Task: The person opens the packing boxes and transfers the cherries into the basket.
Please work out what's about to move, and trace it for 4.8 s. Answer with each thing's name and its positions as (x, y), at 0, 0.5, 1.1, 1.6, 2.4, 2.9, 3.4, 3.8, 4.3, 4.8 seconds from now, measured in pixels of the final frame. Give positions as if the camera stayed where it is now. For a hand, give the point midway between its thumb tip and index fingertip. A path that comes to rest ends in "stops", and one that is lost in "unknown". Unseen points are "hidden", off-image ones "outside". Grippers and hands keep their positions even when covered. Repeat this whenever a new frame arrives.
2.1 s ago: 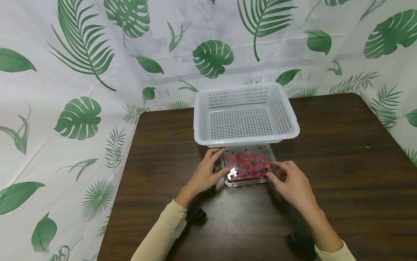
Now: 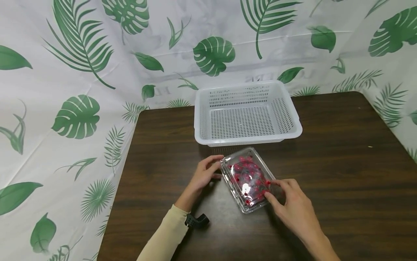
clear plastic clamshell box: (249, 179) (248, 173) stops
left hand: (224, 160) (224, 176) (226, 181) (246, 193) (251, 189) stops
right hand: (270, 189) (270, 169) (262, 168) (255, 183) (256, 180) (254, 180) (253, 179) (252, 176) (251, 174) (255, 159)

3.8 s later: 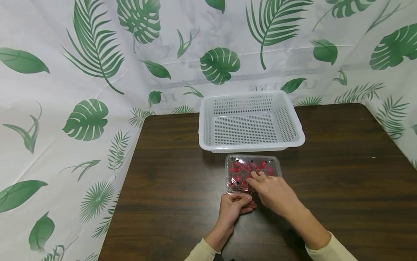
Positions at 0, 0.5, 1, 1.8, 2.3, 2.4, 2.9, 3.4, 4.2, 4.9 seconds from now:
clear plastic clamshell box: (253, 175) (252, 174) (252, 176) (253, 180) (253, 185) (254, 185) (258, 184) (263, 182) stops
left hand: (254, 197) (254, 197) (253, 197) (247, 201) (237, 203) (235, 201) (228, 189) (229, 186) (228, 180) (228, 179)
right hand: (255, 182) (254, 179) (258, 165) (265, 157) (276, 155) (280, 156) (299, 161) (312, 168) (311, 178) (308, 177)

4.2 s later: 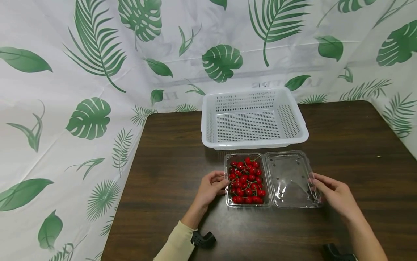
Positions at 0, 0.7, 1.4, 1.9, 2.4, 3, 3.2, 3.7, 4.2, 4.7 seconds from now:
bunch of three red cherries: hidden hidden hidden hidden hidden hidden hidden (251, 182) (260, 171) (277, 136)
pair of red cherries: hidden hidden hidden hidden hidden hidden hidden (241, 165) (239, 164) (234, 155)
left hand: (230, 179) (230, 178) (221, 167) (244, 170) (248, 166) (246, 167) (245, 168) (245, 167) (239, 165) (233, 159)
right hand: (315, 177) (311, 176) (312, 166) (258, 188) (252, 188) (254, 187) (254, 186) (254, 184) (265, 169) (284, 132)

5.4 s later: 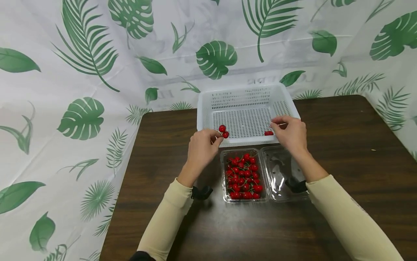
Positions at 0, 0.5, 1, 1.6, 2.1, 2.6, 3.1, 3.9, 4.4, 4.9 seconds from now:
pair of red cherries: (223, 131) (215, 120) (223, 127) stops
left hand: (224, 138) (216, 127) (232, 144) (243, 184) (238, 178) (241, 167) (242, 168) (241, 170) (246, 173) (244, 169)
right hand: (274, 122) (263, 140) (250, 183) (252, 184) (254, 185) (254, 183) (253, 185) stops

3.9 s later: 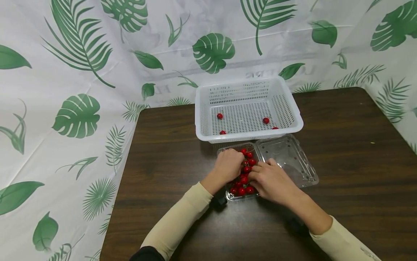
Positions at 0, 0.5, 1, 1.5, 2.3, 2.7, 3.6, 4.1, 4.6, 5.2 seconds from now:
pair of red cherries: hidden hidden hidden (246, 177) (255, 159) (263, 122) (261, 126) (262, 124) stops
bunch of four red cherries: hidden hidden hidden (238, 160) (232, 157) (230, 156) (225, 151) (224, 146) (224, 129) (220, 122)
left hand: (240, 165) (245, 168) (243, 164) (241, 159) (234, 154) (232, 154) (228, 150) (225, 143) (224, 125) (220, 120)
right hand: (253, 182) (253, 183) (254, 183) (254, 181) (265, 159) (274, 124) (269, 120) (275, 122) (265, 140) (250, 167)

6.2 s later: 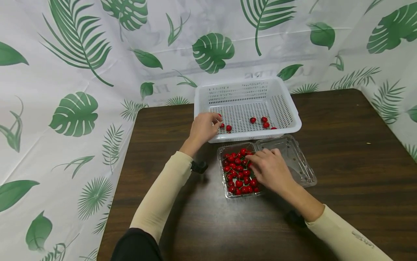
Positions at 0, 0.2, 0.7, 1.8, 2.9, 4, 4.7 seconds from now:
left hand: (223, 122) (228, 123) (233, 172) stops

